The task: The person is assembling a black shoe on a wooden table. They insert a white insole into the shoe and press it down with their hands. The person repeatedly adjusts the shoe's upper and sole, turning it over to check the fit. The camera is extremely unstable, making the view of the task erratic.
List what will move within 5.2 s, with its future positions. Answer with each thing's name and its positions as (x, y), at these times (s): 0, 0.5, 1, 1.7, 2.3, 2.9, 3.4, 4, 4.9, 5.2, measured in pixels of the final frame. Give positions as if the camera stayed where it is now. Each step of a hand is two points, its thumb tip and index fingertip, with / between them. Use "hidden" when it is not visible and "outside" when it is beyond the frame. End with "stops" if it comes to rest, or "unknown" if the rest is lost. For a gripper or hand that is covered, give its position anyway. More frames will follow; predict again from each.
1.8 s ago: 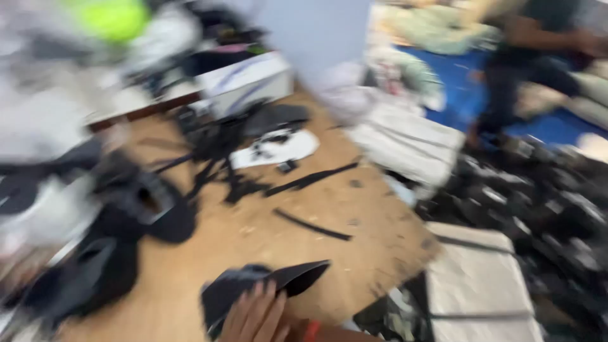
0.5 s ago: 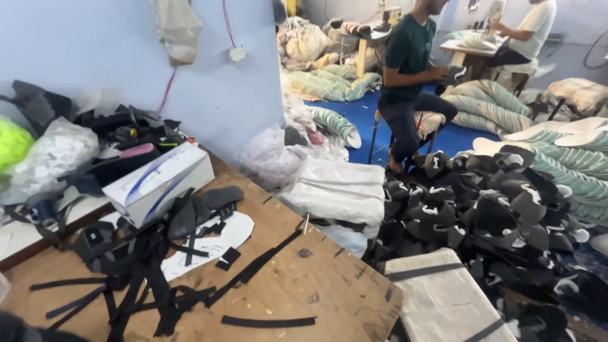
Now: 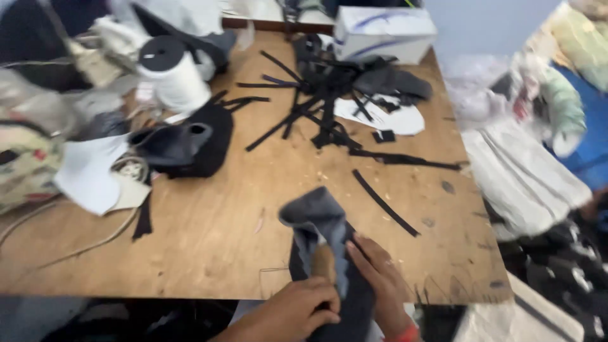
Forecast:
black and grey shoe upper: (328, 266) (322, 289) (307, 284) (286, 213) (313, 201) (289, 192) (314, 181) (302, 213) (309, 214) (329, 226)
left hand: (335, 315)/(330, 304) (266, 211)/(289, 183) (283, 179)/(288, 167) (298, 246)/(297, 223) (299, 240)/(297, 236) (310, 233)/(304, 213) (308, 231)/(303, 210) (309, 235)/(306, 215) (309, 237)/(311, 225) (315, 255)/(315, 244)
right hand: (363, 271)/(354, 243) (374, 290)/(356, 273) (338, 252)/(327, 225) (272, 249)/(260, 235) (319, 215)/(319, 211) (291, 214)/(291, 214) (301, 193)/(303, 183) (304, 226)/(297, 218) (309, 233)/(305, 221) (319, 257)/(310, 237)

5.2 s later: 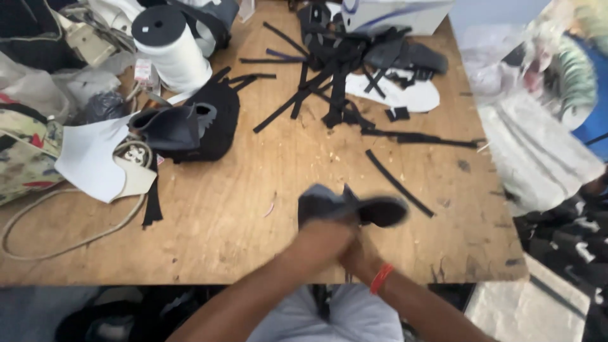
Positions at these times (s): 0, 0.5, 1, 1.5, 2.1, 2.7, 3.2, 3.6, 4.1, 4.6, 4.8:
black and grey shoe upper: (344, 207) (312, 203) (310, 200) (320, 204) (324, 201) (317, 200) (277, 207) (277, 210) (286, 195) (293, 203) (294, 216)
left hand: (331, 237)/(330, 226) (297, 248)/(307, 236) (306, 237)/(312, 204) (301, 227)/(310, 209) (309, 249)/(314, 237) (326, 235)/(332, 223) (280, 214)/(284, 194) (279, 219)/(286, 197) (298, 202)/(303, 188) (293, 219)/(300, 200) (301, 234)/(305, 210)
right hand: (333, 238)/(324, 219) (326, 230)/(319, 205) (327, 232)/(319, 204) (332, 233)/(325, 207) (332, 217)/(325, 207) (303, 238)/(301, 216) (303, 220)/(297, 207) (310, 227)/(299, 216) (314, 218)/(310, 209) (312, 226)/(311, 219) (318, 238)/(316, 232)

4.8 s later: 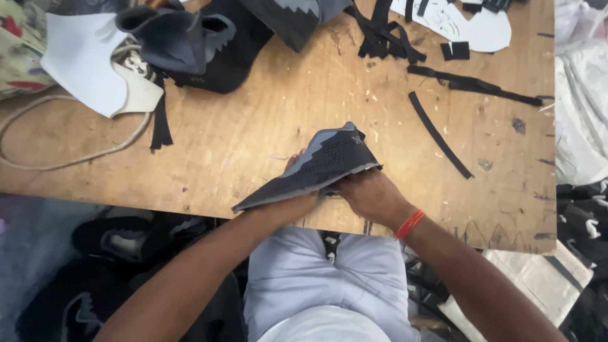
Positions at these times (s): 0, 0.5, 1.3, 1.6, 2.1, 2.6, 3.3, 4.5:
black and grey shoe upper: (318, 166) (316, 159) (318, 151) (304, 162) (336, 155) (358, 146) (359, 154) (363, 147)
left hand: (323, 186)/(331, 161) (314, 184)/(314, 156) (338, 214)/(331, 183) (344, 205)/(342, 163) (325, 172)/(324, 159) (324, 153)/(320, 144) (315, 160)/(319, 140) (323, 172)/(329, 159)
right hand: (341, 194)/(339, 187) (320, 201)/(325, 174) (339, 189)/(332, 169) (351, 140)/(339, 114) (320, 211)/(316, 198) (337, 150)/(336, 136) (357, 166)/(341, 145) (353, 147)/(347, 132)

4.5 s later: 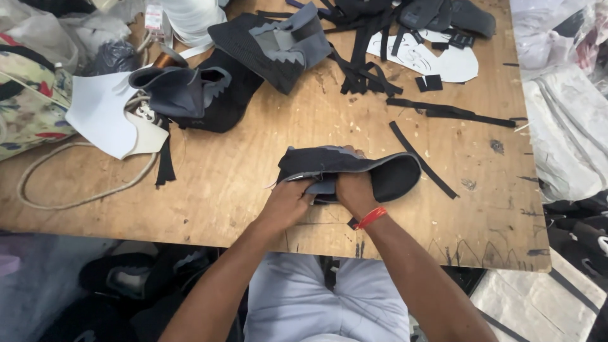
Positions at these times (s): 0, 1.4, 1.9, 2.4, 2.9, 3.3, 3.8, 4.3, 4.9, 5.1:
black and grey shoe upper: (347, 169) (334, 170) (339, 173) (318, 153) (176, 275) hidden hidden hidden hidden hidden
black and grey shoe upper: (274, 48) (274, 48) (274, 48) (274, 48) (274, 48) (274, 48) (295, 35) (458, 90) (471, 103) (471, 103)
left hand: (312, 193)/(317, 182) (344, 231)/(332, 180) (343, 250)/(338, 214) (298, 225)/(301, 216) (243, 288)/(220, 257) (211, 115)/(188, 98) (270, 40)/(272, 42) (321, 201)/(315, 187) (316, 194)/(313, 176) (312, 200)/(313, 194)
right hand: (339, 170)/(332, 156) (348, 209)/(329, 202) (307, 208)/(308, 198) (318, 185)/(317, 161) (313, 225)/(300, 209) (333, 253)/(331, 257) (421, 146)/(439, 116) (404, 187)/(424, 161) (538, 139)/(543, 146) (525, 129)/(523, 138)

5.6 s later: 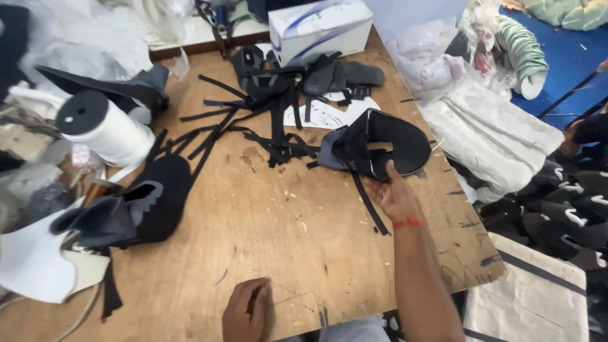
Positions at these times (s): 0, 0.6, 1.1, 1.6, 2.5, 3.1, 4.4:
black and grey shoe upper: (375, 145) (307, 301) outside (285, 329) (259, 310) (261, 261) (280, 232)
left hand: (261, 288)/(263, 281) (240, 329)/(257, 291) (244, 263)/(234, 235) (200, 264)/(199, 217) (207, 248)/(209, 242) (278, 269)/(265, 243) (289, 264)/(278, 242)
right hand: (392, 162)/(381, 170) (338, 288)/(317, 264) (317, 311)/(288, 296) (307, 300)/(278, 288) (293, 270)/(263, 256) (256, 327)/(241, 314) (294, 247)/(296, 246)

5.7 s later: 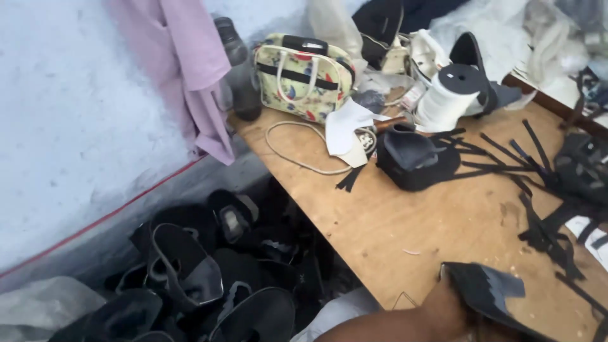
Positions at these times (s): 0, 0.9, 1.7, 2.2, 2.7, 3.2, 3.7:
black and grey shoe upper: (486, 296) (519, 338) (443, 277) (497, 291) (473, 303) (493, 318) (491, 322)
left hand: (466, 300)/(479, 273) (480, 333)/(483, 334) (420, 318)/(444, 291) unknown
right hand: (482, 318)/(476, 301) (457, 327)/(456, 314) (449, 321)/(448, 321) (480, 324)/(472, 308) (469, 340)/(475, 313) (500, 337)/(501, 320) (477, 322)/(480, 312)

